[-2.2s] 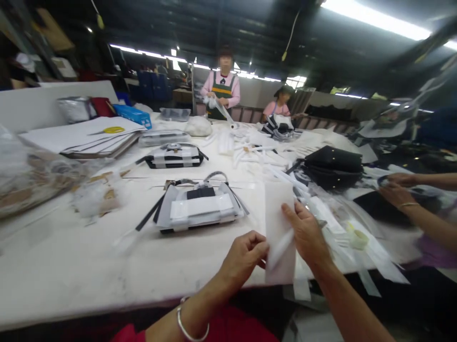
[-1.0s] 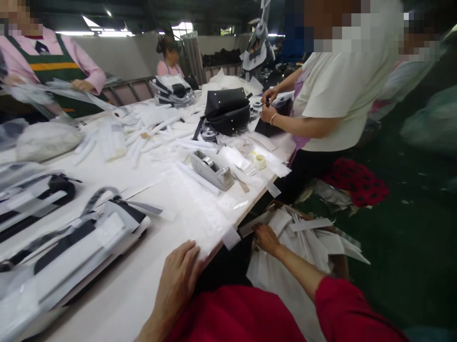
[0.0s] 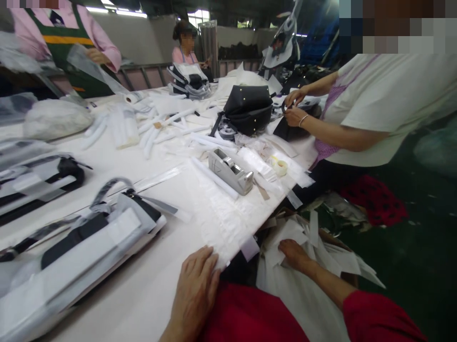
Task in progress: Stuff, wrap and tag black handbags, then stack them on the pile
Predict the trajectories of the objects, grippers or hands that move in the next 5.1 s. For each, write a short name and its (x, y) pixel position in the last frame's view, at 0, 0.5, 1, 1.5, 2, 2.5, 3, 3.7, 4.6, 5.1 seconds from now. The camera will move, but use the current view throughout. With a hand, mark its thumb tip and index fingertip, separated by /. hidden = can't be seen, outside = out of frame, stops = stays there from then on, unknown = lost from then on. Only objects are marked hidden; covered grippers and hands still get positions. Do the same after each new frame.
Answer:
white padding sheet: (283, 245) (288, 245) (227, 216) (112, 161) (51, 171) (60, 174) (46, 178) (38, 185) (7, 195) (5, 197)
wrapped black handbag with white bands: (36, 187) (36, 187) (36, 187) (36, 187) (55, 199) (62, 200) (62, 199) (63, 198) (59, 199) (64, 199)
left hand: (214, 269)/(219, 258) (217, 270)/(219, 259) (198, 286)/(199, 267) outside (7, 201)/(26, 196) (26, 198)/(32, 193) (30, 191)/(31, 194) (23, 190)/(12, 198) outside outside

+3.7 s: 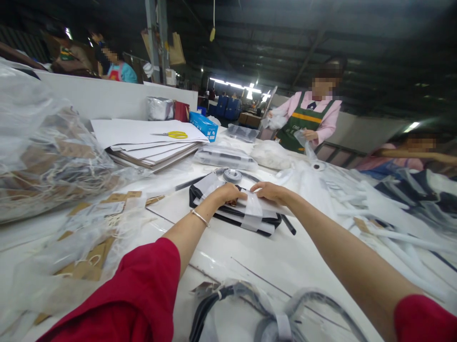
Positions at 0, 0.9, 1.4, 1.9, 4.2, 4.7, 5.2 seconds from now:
white padding sheet: (251, 200) (240, 196) (241, 199) (232, 186) (248, 203) (234, 198) (245, 202)
left hand: (246, 198)/(239, 200) (220, 180)/(220, 172) (217, 179)/(220, 169) (214, 164)/(216, 163) (223, 187)/(223, 181) (208, 179)/(207, 182) (207, 193)/(207, 192)
right hand: (258, 197)/(250, 192) (259, 200)/(255, 196) (265, 208)/(266, 208) (229, 173)/(229, 171) (225, 192)/(223, 198) (224, 185)/(227, 186) (276, 216)/(270, 201)

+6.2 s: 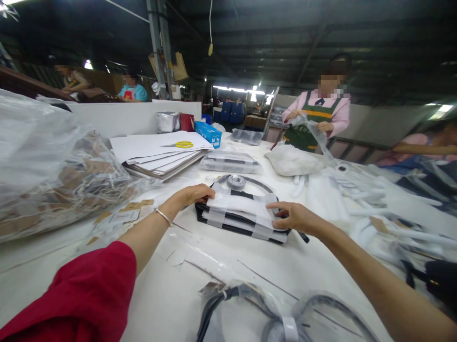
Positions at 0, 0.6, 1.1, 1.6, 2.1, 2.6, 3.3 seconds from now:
white padding sheet: (241, 207) (248, 212) (250, 215) (246, 207) (249, 214) (249, 214) hidden
wrapped black handbag with white card: (275, 325) (275, 325) (275, 325) (275, 325) (275, 325) hidden (249, 184)
left hand: (216, 198)/(210, 197) (232, 226)/(232, 198) (231, 226)/(231, 200) (235, 219)/(247, 200) (172, 323)/(172, 300) unknown
right hand: (275, 225)/(268, 207) (277, 229)/(267, 208) (271, 237)/(267, 218) (273, 228)/(264, 208) outside unknown

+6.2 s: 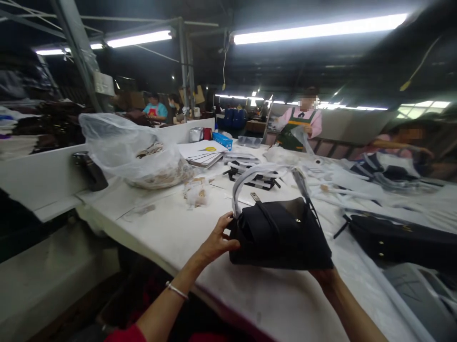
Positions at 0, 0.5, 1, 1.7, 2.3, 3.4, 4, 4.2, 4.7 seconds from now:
black handbag with plastic-wrapped handle: (280, 234) (278, 234) (294, 238) (293, 241) (291, 243) (292, 252) stops
clear plastic strap sleeve: hidden hidden hidden outside outside outside (259, 336) (270, 340) outside
left hand: (241, 242)/(239, 218) (252, 248)/(247, 247) (308, 265)/(296, 279) unknown

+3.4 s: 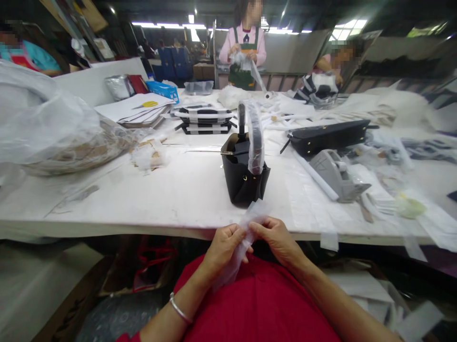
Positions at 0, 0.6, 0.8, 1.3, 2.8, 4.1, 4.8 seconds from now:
clear plastic strap sleeve: (239, 242) (227, 233) (234, 231) (238, 237) (248, 225) (223, 230) (227, 236)
spare clear plastic sleeve: hidden (264, 220) (261, 224) (254, 248) (414, 222) hidden hidden
left hand: (246, 228)/(248, 238) (232, 218)/(237, 217) (242, 221)/(246, 222) (248, 222)/(241, 227) (252, 213)/(244, 225) (221, 226)/(220, 232) (227, 233)/(226, 238)
right hand: (253, 223)/(250, 225) (283, 192)/(280, 194) (262, 208)/(259, 198) (253, 205)/(254, 214) (414, 198)/(422, 199) (245, 209)/(252, 216) (240, 212)/(246, 217)

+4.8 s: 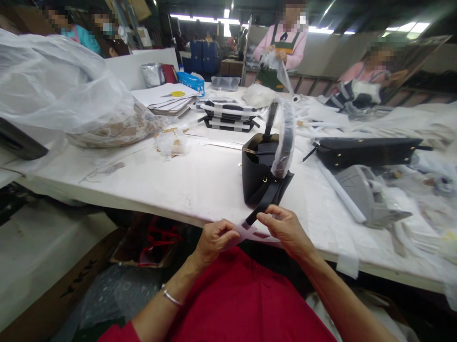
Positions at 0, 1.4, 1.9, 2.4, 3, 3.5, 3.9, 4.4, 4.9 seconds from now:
clear plastic strap sleeve: (237, 235) (254, 216) (258, 210) (254, 223) (263, 207) (265, 207) (267, 208) (267, 197) (265, 208)
piece of clear tape: hidden hidden hidden hidden hidden (398, 209) (359, 210) (291, 211) (273, 193)
left hand: (238, 232)/(235, 237) (264, 187)/(260, 193) (263, 200)/(270, 189) (269, 184)/(271, 199) (276, 189)/(268, 198) (277, 190)/(267, 197) (278, 189)/(270, 197) (275, 190)/(271, 200) (272, 189)/(272, 200)
right hand: (257, 213)/(261, 220) (269, 181)/(268, 193) (266, 181)/(269, 194) (269, 179)/(275, 195) (406, 206)/(407, 218) (401, 198)/(407, 208) unknown

